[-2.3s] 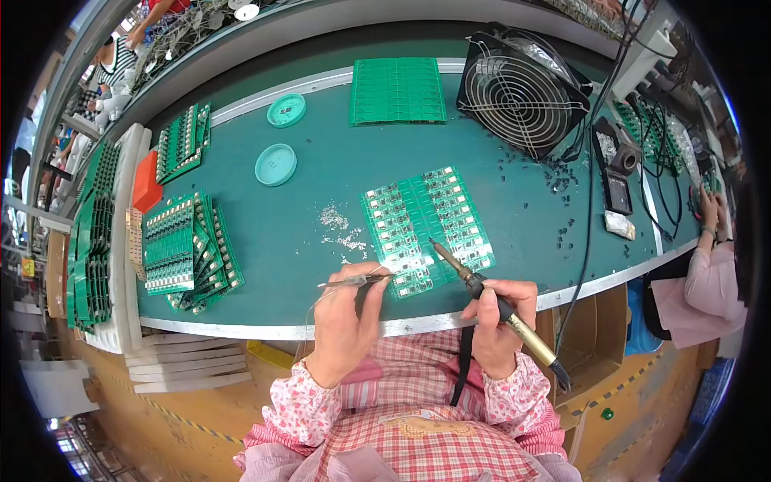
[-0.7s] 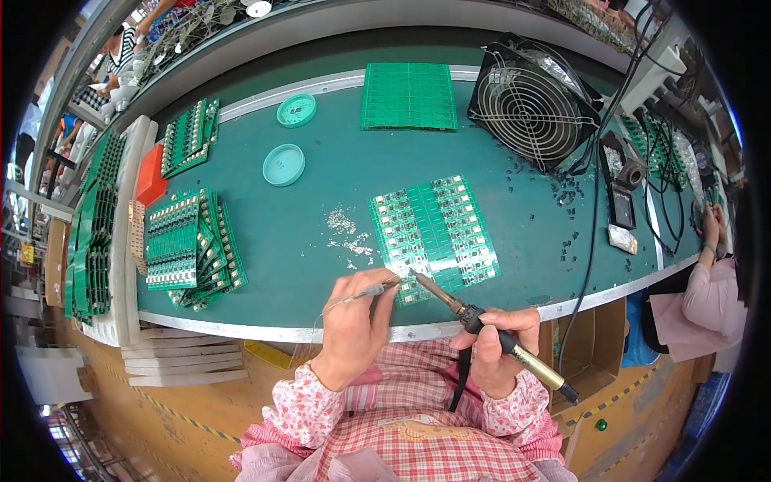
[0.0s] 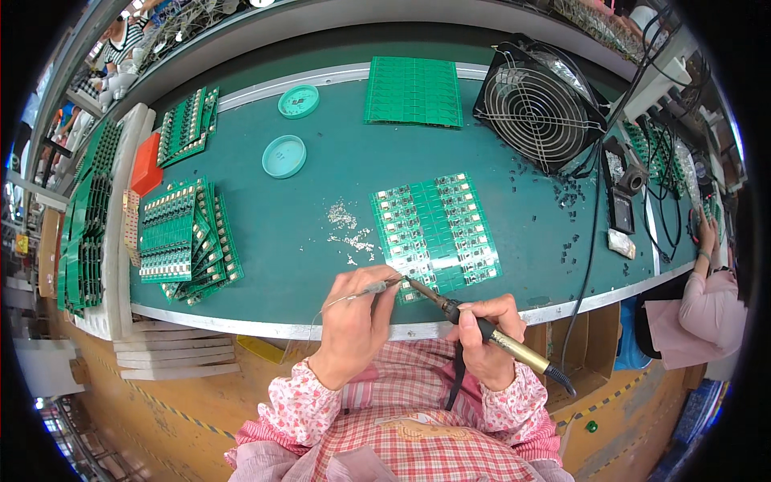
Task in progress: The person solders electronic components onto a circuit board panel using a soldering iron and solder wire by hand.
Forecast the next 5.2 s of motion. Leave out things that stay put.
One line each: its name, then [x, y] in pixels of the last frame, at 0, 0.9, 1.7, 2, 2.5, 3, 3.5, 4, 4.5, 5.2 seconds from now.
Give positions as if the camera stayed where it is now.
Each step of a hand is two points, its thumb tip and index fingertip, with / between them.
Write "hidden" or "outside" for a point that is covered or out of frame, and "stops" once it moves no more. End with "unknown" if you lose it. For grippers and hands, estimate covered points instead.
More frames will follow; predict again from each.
soldering iron: [484, 328] [471, 342] [501, 323] [489, 312] [444, 297] [449, 286] [474, 277] stops
metal tweezers: [371, 289] hidden [376, 295] [346, 299] [388, 315] [382, 301] stops
thin solder wire: [336, 301] hidden [340, 304] [318, 306] [340, 313] [344, 304] [337, 302] stops
right hand: [454, 313]/[466, 310] [433, 325]/[450, 316] [488, 315]/[499, 307] [469, 310]/[476, 297] [430, 311]/[428, 303] [431, 299]/[428, 288] [461, 277]/[458, 270] stops

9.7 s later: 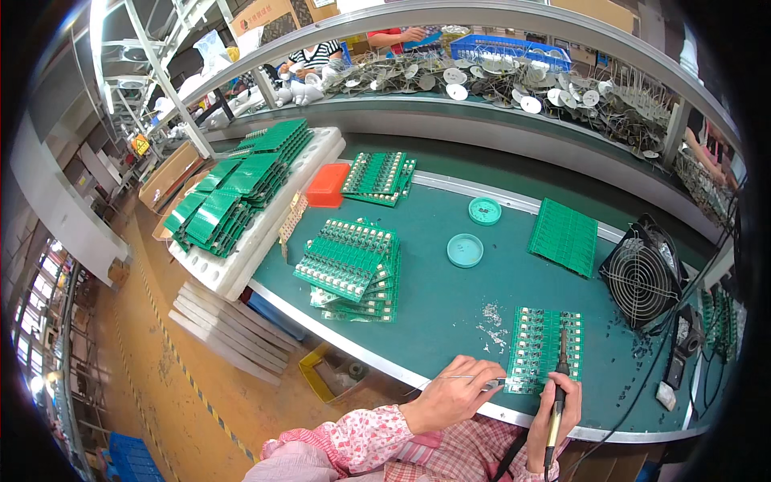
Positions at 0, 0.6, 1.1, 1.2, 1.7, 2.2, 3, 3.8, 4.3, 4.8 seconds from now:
metal tweezers: [489, 380] [492, 375] [475, 352] [472, 353] [451, 357] [454, 359] [466, 344] stops
thin solder wire: [455, 374] [458, 370] [447, 354] [446, 352] [423, 339] [426, 337] [419, 326] [326, 183] [331, 174] [404, 285]

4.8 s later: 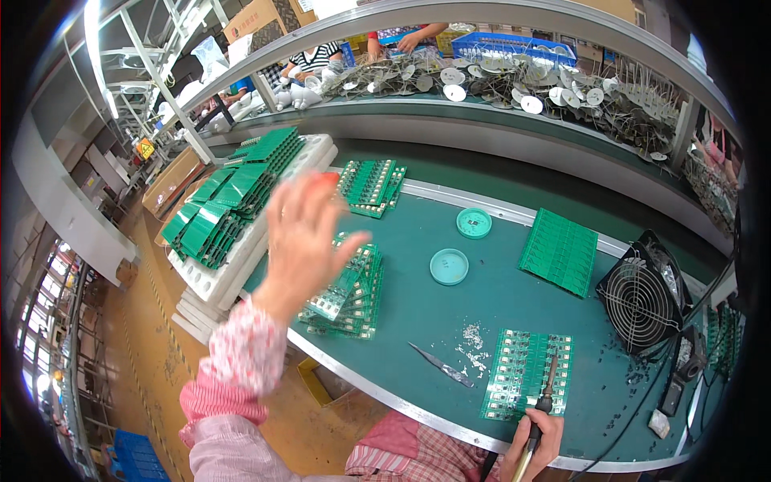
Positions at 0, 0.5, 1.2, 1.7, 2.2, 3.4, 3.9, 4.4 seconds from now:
soldering iron: [538, 419] [522, 421] [537, 417] stops
thin solder wire: [367, 306] [440, 406] [388, 376] [381, 370] stops
left hand: [353, 241]/[336, 220] [484, 427]/[472, 417] [437, 386]/[422, 392] [410, 362]/[405, 372] stops
right hand: [522, 420]/[528, 414] [502, 423]/[507, 418] [525, 417]/[525, 420] stops

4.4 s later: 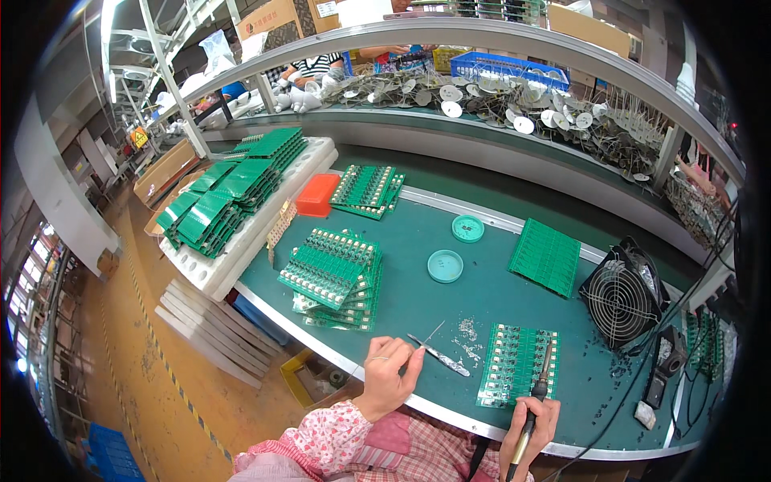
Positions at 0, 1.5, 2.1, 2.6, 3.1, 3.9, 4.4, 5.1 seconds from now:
metal tweezers: [441, 357] [441, 357] [448, 368] [402, 355] [401, 325] [404, 326] [405, 330] [411, 333]
thin solder wire: [385, 358] [387, 354] [392, 354] [373, 350] [373, 328] [374, 333] [375, 334] [382, 339]
left hand: [419, 351]/[413, 361] [411, 351]/[407, 361] [415, 368]/[427, 358] [408, 364]/[408, 354] [409, 336]/[409, 328] [412, 338]/[413, 331] [414, 340]/[415, 332] [425, 343]/[424, 337]

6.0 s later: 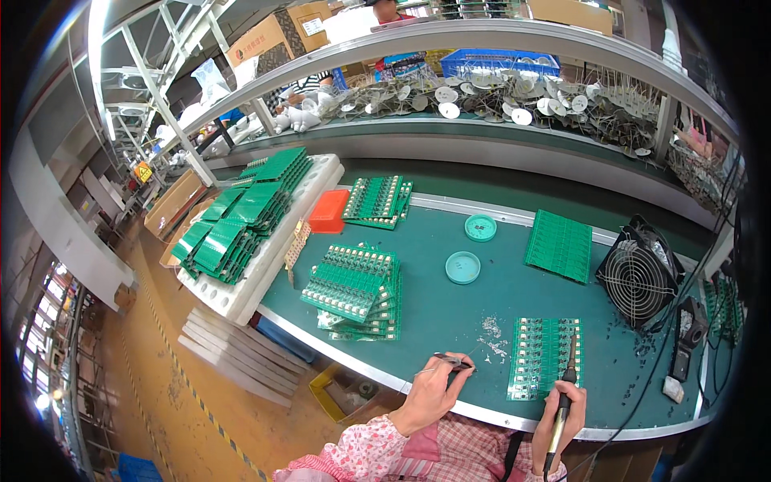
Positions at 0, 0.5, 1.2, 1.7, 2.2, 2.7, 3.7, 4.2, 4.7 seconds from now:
soldering iron: [565, 399] [566, 397] [564, 395] [566, 397] [581, 414] [581, 428] stops
metal tweezers: [455, 363] [458, 364] [456, 363] [456, 368] [459, 363] [474, 387] [484, 388] stops
thin solder wire: [428, 369] [429, 368] [426, 368] [427, 373] [433, 368] [449, 388] [459, 387] stops
left hand: [468, 374]/[466, 365] [470, 373]/[470, 365] [468, 374]/[468, 366] [469, 377]/[468, 373] [473, 372]/[477, 367] [489, 396]/[492, 388] [497, 391]/[503, 384] stops
right hand: [557, 393]/[560, 388] [559, 392]/[562, 387] [557, 391]/[561, 385] [559, 395]/[561, 386] [568, 404]/[577, 395] [574, 421]/[581, 412] [570, 420]/[576, 413] [574, 442]/[578, 424] [571, 437]/[574, 419]

